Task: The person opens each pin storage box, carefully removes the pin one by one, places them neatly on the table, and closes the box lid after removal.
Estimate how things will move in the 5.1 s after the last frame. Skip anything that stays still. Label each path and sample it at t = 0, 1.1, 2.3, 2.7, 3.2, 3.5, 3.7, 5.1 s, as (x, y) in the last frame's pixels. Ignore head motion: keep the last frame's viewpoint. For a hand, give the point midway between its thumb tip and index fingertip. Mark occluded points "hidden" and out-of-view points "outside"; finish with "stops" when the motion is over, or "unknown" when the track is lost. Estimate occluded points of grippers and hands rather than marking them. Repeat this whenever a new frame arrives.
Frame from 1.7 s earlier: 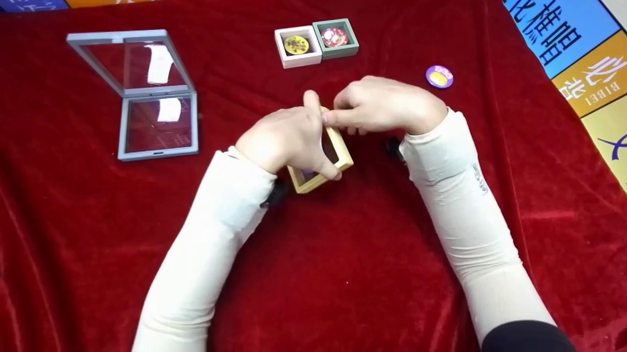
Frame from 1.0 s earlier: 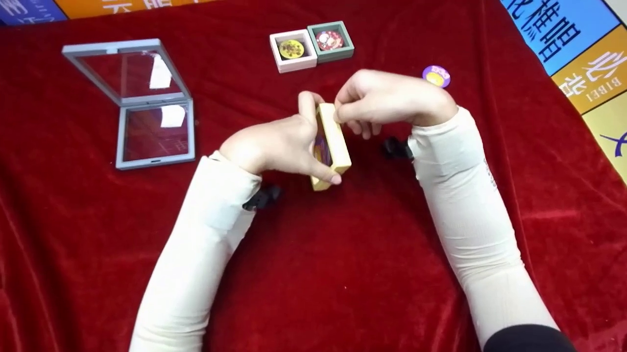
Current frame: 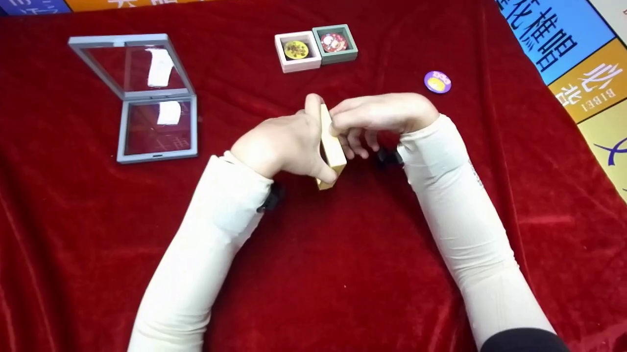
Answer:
yellow hinged display box: (330, 146) (331, 147) (332, 147) (333, 147) (334, 147) (335, 147) (336, 147) (346, 147)
right hand: (343, 136) (344, 130) (342, 121) (340, 117) (346, 118) (349, 119) (350, 120) (376, 126)

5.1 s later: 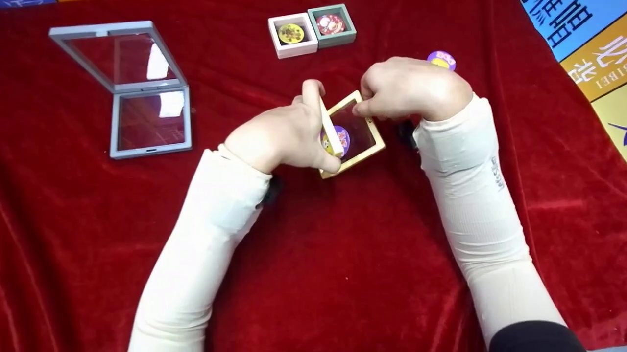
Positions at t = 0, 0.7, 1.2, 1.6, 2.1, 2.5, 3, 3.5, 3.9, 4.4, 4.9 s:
round purple and yellow pin: (336, 141) (342, 145) (342, 145) (342, 145) (346, 135) (348, 127) (351, 118) (407, 79) (467, 68) (459, 75) (451, 89)
right hand: (377, 111) (379, 122) (377, 125) (374, 121) (347, 147) (351, 137) (360, 120) (411, 82) (469, 73) (461, 78) (454, 88)

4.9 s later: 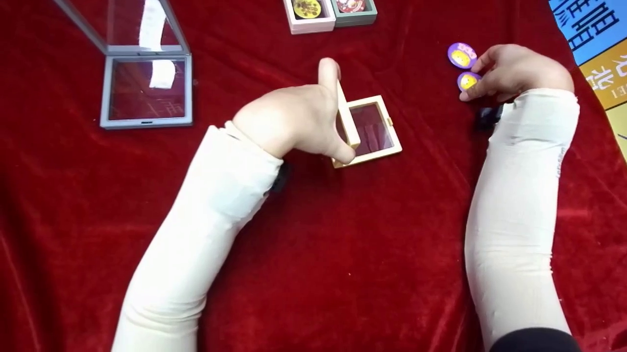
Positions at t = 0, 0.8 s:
right hand: (473, 84) (466, 68)

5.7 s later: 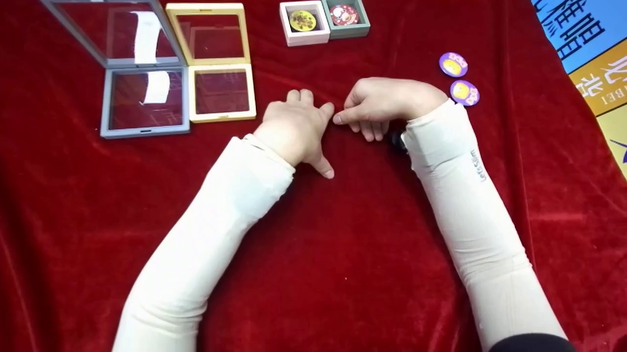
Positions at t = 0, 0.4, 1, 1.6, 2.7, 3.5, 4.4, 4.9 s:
small pale pink display box: (305, 22) (305, 22) (305, 22) (300, 23) (316, 57) (324, 156) (341, 150) (349, 147)
round yellow patterned pin: (303, 22) (303, 22) (303, 22) (297, 21) (317, 56) (327, 152) (342, 153) (349, 150)
left hand: (338, 139) (337, 138) (336, 139) (335, 138) (328, 138) (332, 149) (339, 154) (349, 150)
right hand: (354, 122) (357, 88) (325, 9) (318, 32) (336, 67) (348, 163) (370, 144) (377, 142)

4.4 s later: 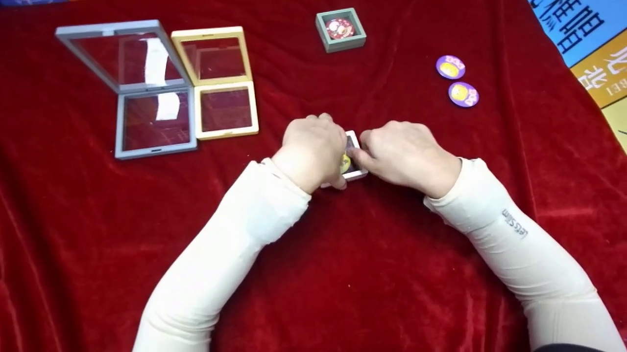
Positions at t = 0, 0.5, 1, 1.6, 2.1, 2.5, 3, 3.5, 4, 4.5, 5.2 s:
small pale pink display box: (343, 159) (350, 156) (363, 141) (363, 132) (362, 132) (363, 131) (368, 135) (373, 142) stops
round yellow patterned pin: (344, 161) (351, 158) hidden hidden hidden hidden hidden hidden hidden (363, 137) (370, 146)
left hand: (342, 162) (351, 158) (363, 142) (360, 134) stops
right hand: (372, 151) (379, 148) (378, 131) (367, 109) (363, 112) (361, 111) (371, 100) (393, 127) (388, 124) (366, 139) (380, 146)

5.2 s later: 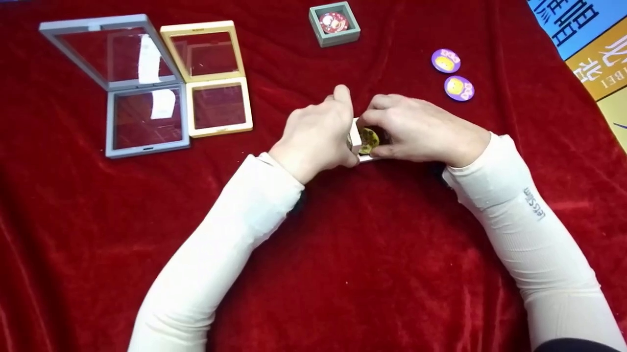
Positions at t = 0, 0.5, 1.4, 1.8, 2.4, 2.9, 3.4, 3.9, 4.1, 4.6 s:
round yellow patterned pin: (365, 141) (368, 133) (369, 126) (392, 99) (505, 47) (490, 54) (448, 53) (417, 62) stops
right hand: (376, 141) (370, 135) (370, 128) (394, 99) (503, 46) (496, 49) (452, 48) (418, 57) (419, 58) unknown

